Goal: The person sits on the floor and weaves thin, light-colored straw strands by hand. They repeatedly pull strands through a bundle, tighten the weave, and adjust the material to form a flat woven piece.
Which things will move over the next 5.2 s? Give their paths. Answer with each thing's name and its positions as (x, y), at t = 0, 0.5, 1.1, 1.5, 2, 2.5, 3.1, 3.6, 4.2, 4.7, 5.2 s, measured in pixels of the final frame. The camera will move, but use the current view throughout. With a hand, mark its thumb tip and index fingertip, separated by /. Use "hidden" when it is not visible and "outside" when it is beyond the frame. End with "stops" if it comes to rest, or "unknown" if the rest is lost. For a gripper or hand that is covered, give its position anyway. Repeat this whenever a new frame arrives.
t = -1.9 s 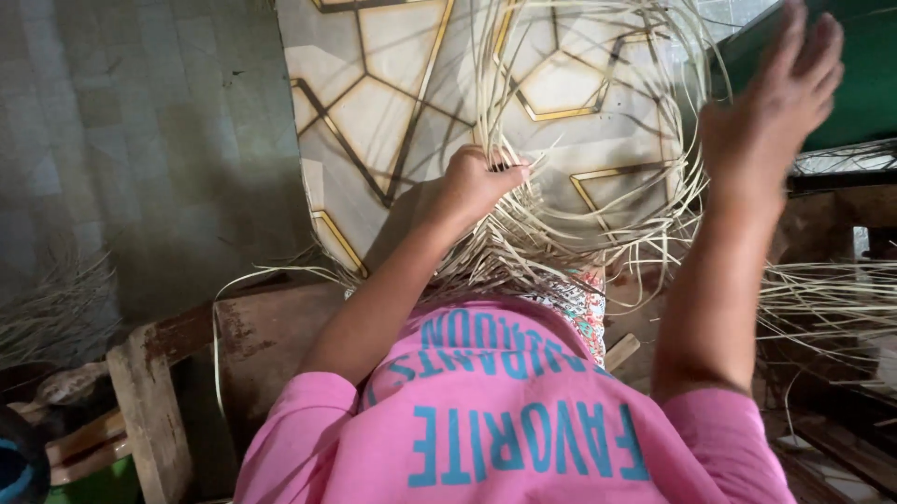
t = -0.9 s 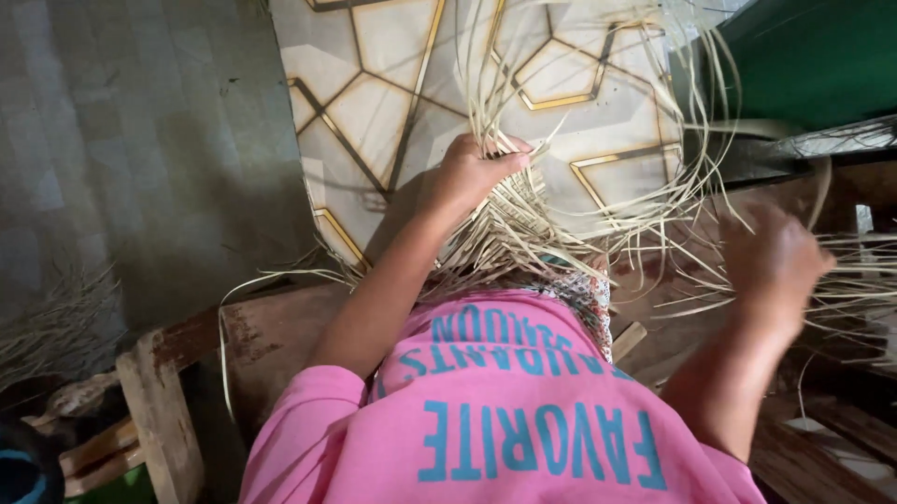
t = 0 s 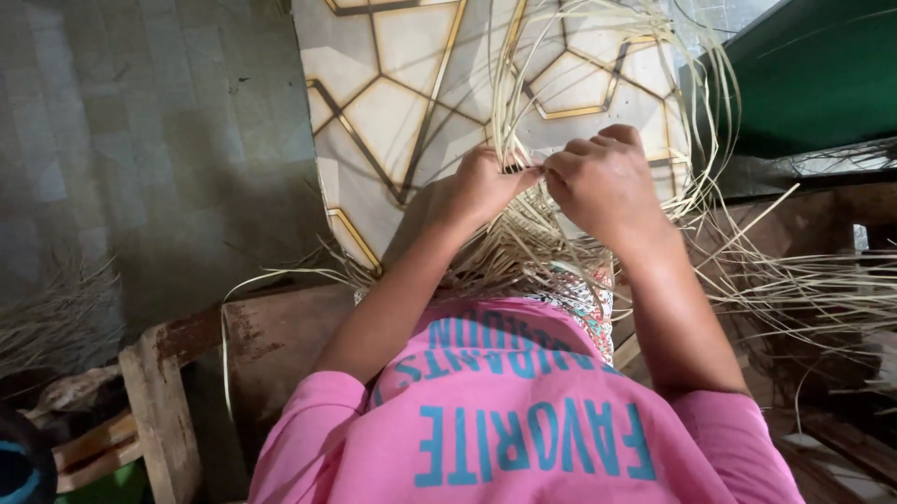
woven straw piece with long loose strands: (526, 218) (522, 223) (526, 213) (525, 212) (538, 209) (539, 213) (546, 209) (567, 184) (556, 156) (554, 158) (569, 140)
left hand: (534, 178)/(520, 178) (546, 179)/(523, 179) (531, 170)/(534, 154) (539, 152)/(530, 154) unknown
right hand: (546, 176)/(551, 175) (556, 156)/(546, 168) (546, 177)/(554, 166) (530, 171)/(538, 177) (555, 164)/(560, 168) (555, 167)/(557, 171) (573, 155)/(577, 156) (619, 125)/(620, 131) (615, 109)/(621, 117) (582, 122)/(595, 113) (611, 154)/(521, 190)

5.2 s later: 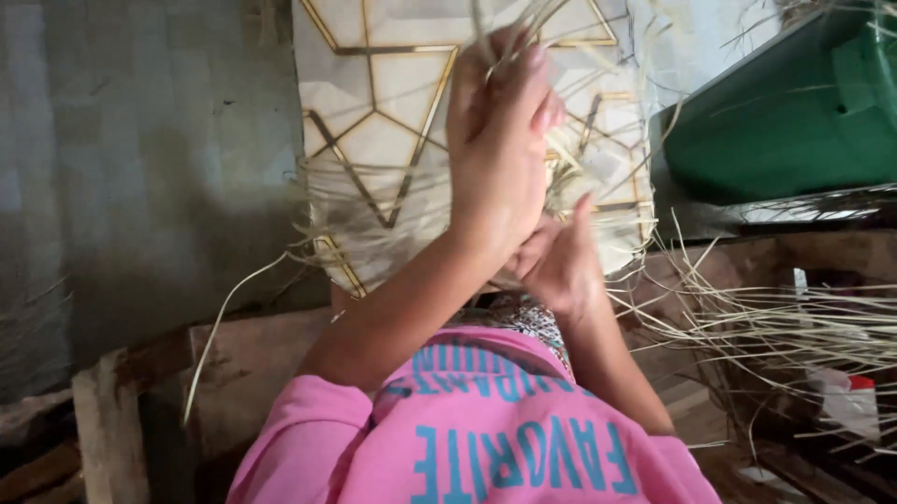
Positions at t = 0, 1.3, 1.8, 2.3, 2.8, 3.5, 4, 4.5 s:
woven straw piece with long loose strands: (558, 179) (521, 197) (525, 216) (522, 185) (525, 204) (528, 216) (534, 194) (481, 211)
left hand: (535, 63)/(531, 52) (425, 84)/(377, 44) unknown
right hand: (591, 194)/(509, 222) (526, 246)/(598, 136) (540, 269)/(541, 269) (572, 246)/(580, 216) (590, 266)/(587, 241) (670, 392)/(691, 371) (646, 445)/(637, 460) (658, 428)/(662, 444)

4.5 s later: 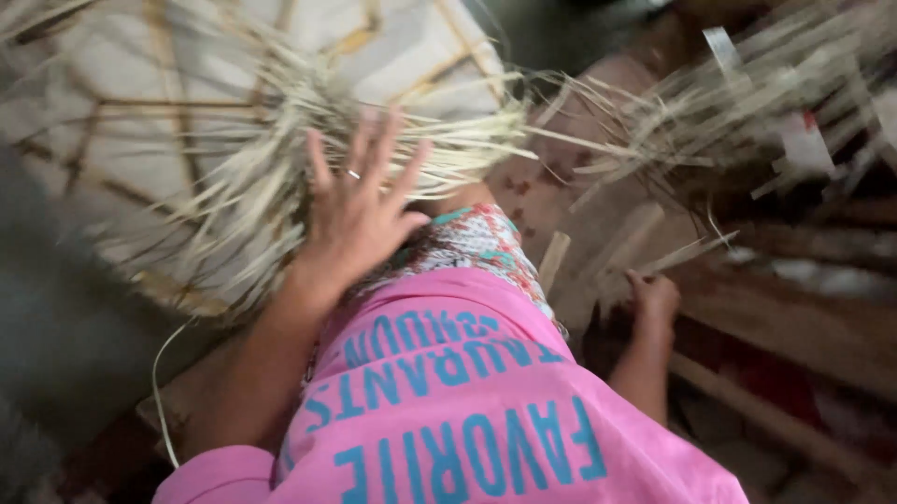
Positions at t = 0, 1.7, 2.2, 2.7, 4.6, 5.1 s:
woven straw piece with long loose strands: (301, 123) outside outside (263, 26) hidden hidden
left hand: (428, 227)/(426, 145) (49, 242)/(98, 207) unknown
right hand: (628, 272)/(637, 284) (279, 144)/(267, 121) (264, 114)/(257, 108) (167, 158)/(99, 91) unknown

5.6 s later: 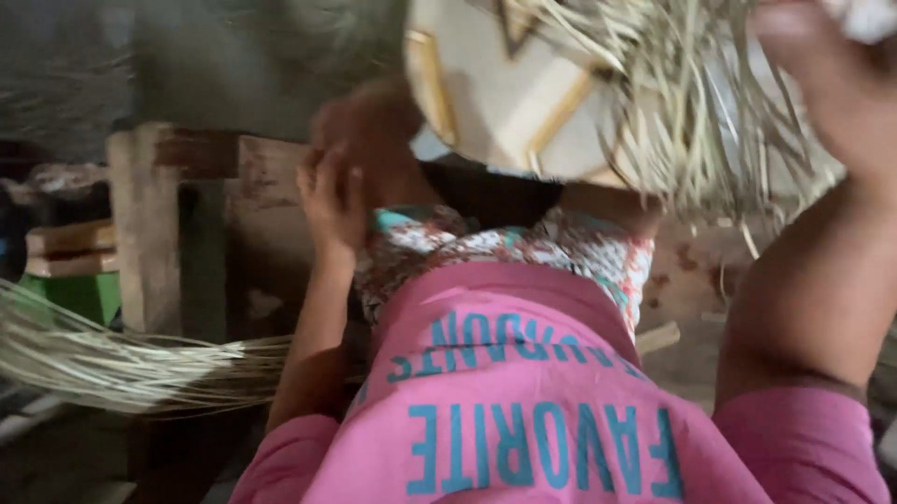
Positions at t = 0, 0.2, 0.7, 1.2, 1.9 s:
woven straw piece with long loose strands: (673, 70) (673, 70) (673, 70) (673, 70) (717, 54)
left hand: (353, 169)/(342, 145) (375, 170)/(389, 146) (413, 147)/(416, 142) (481, 167)/(491, 159) (744, 90)/outside
right hand: (806, 27)/(854, 111) (849, 93)/(877, 105) (723, 248)/(706, 254) (800, 224)/(719, 210) (855, 214)/(776, 165)

